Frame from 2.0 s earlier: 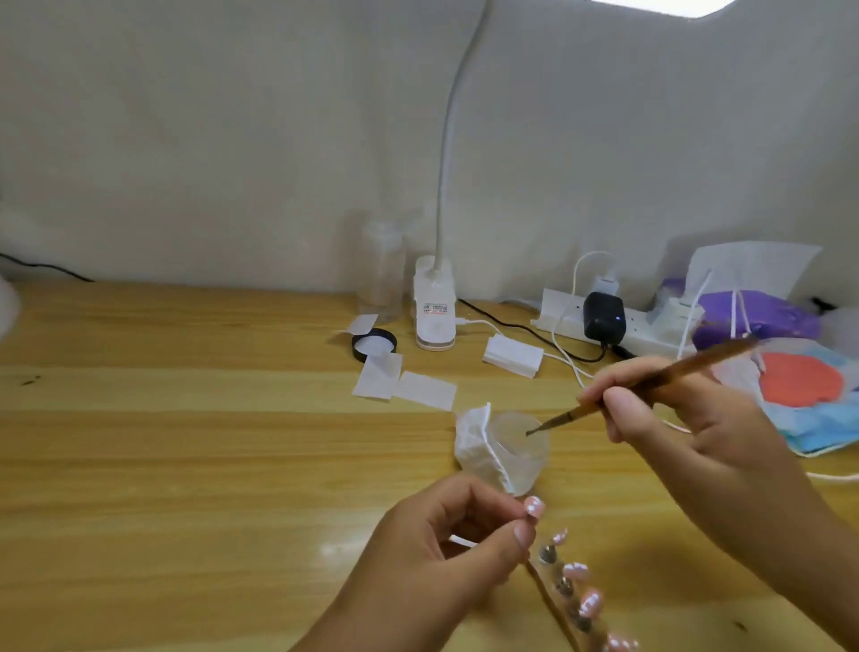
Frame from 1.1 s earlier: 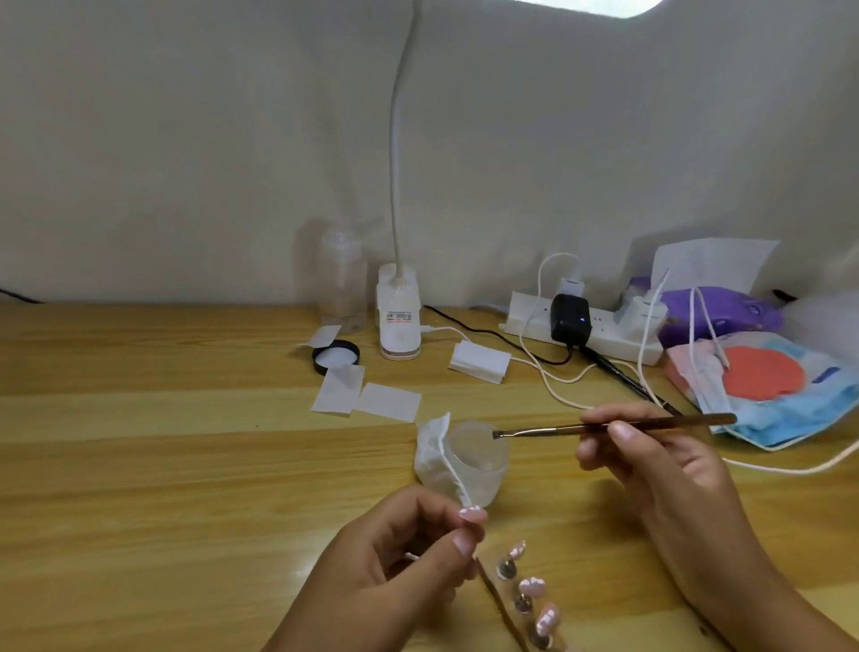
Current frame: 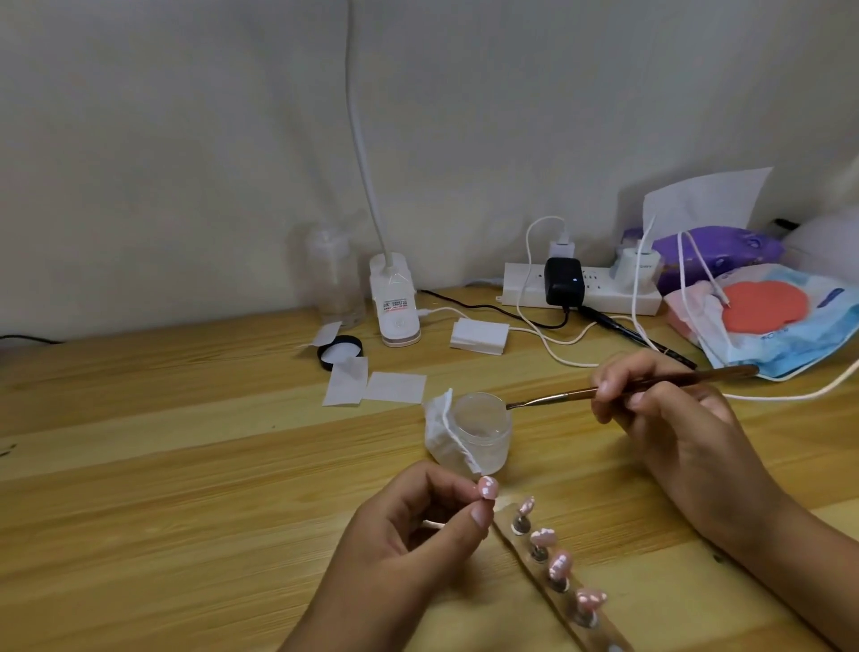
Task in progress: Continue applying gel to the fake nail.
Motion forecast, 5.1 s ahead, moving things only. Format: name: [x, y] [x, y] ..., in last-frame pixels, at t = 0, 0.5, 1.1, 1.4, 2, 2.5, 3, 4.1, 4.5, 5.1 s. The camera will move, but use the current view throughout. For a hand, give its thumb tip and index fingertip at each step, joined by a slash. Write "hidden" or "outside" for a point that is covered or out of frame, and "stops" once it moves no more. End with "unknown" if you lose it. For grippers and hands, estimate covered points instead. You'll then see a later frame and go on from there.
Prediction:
brown-handled nail brush: [631, 387] [627, 398] [619, 379] [617, 379] [607, 404] [596, 434] [615, 413] [579, 425] [601, 391] [585, 420]
pink fake nail on a metal stand: [487, 488] [484, 484] [485, 485] [486, 486] [500, 500] [504, 511] [504, 511] [496, 508] [499, 498] [495, 497]
left hand: [499, 530]/[499, 506] [495, 529]/[498, 504] [496, 528]/[499, 502] [497, 531]/[499, 502] [512, 543]/[507, 519] [512, 547]/[507, 520] [512, 540]/[503, 525] [504, 547]/[503, 526] [504, 517]/[502, 504] [501, 537]/[492, 516]
right hand: [625, 408]/[605, 410] [623, 417]/[606, 424] [615, 388]/[594, 384] [612, 385]/[589, 380] [618, 395]/[592, 405] [604, 420]/[585, 432] [602, 413]/[582, 420] [568, 432]/[558, 428] [597, 388]/[585, 390] [587, 414]/[573, 421]

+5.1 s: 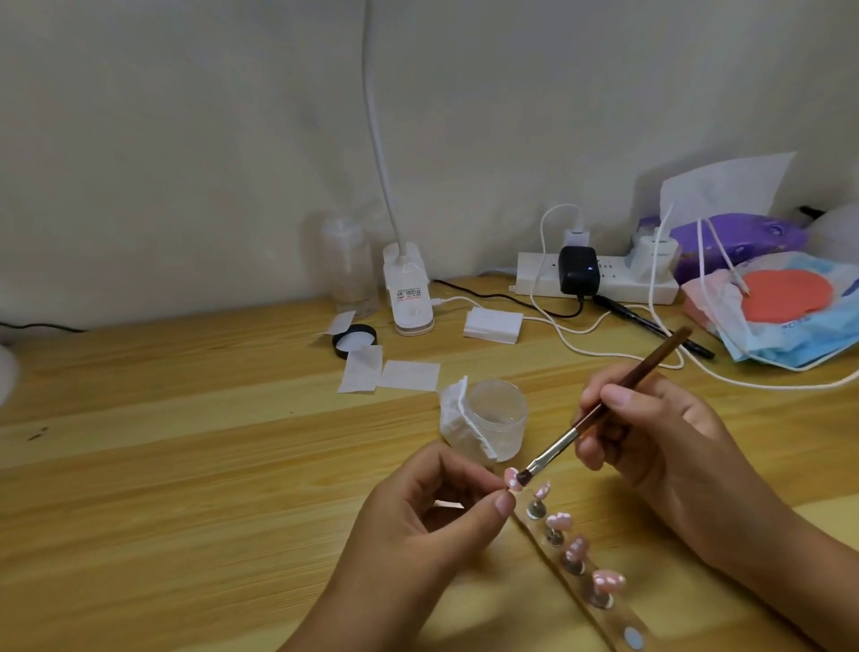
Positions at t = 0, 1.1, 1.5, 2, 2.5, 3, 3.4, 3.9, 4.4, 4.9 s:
brown-handled nail brush: [603, 406] [613, 387] [605, 405] [621, 387] [608, 398] [607, 400] [602, 402] [608, 395] [610, 400] [605, 403]
left hand: [520, 518]/[509, 499] [522, 508]/[507, 496] [524, 513]/[509, 498] [520, 512]/[514, 492] [533, 537]/[519, 507] [531, 537]/[515, 511] [531, 543]/[517, 517] [526, 535]/[513, 509] [524, 532]/[512, 510] [527, 527]/[519, 502]
right hand: [605, 400]/[591, 407] [601, 380]/[598, 386] [600, 396]/[587, 405] [614, 382]/[599, 390] [600, 400]/[590, 408] [590, 403]/[587, 409] [590, 411]/[582, 412] [591, 405]/[587, 404] [605, 406]/[584, 407] [611, 422]/[589, 412]

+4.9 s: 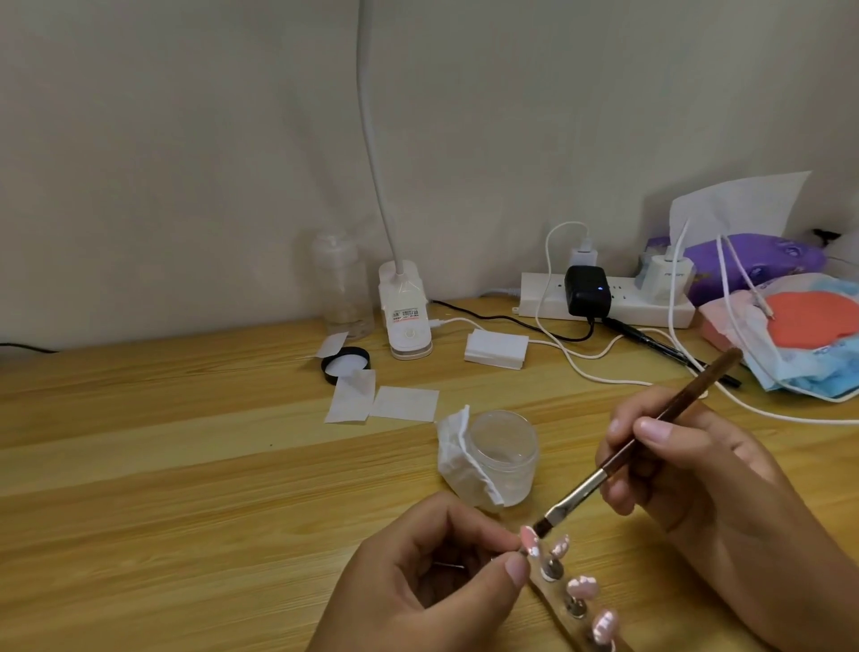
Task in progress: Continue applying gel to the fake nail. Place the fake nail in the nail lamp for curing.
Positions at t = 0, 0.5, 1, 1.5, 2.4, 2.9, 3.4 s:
brown-handled nail brush: [636, 442] [628, 439] [646, 408] [635, 415] [604, 468] stops
pink fake nail on a metal stand: [529, 542] [529, 541] [521, 534] [515, 527] outside outside outside
holder strip with pink fake nails: [595, 630] [595, 630] [595, 630] [595, 630] [595, 630] outside outside
left hand: [547, 605]/[534, 566] [550, 604]/[532, 560] [568, 629]/[526, 552] [573, 624]/[513, 563] outside unknown
right hand: [650, 468]/[616, 452] [638, 463]/[594, 451] [638, 410]/[629, 413] [663, 432]/[608, 413] [714, 495]/[638, 416] unknown

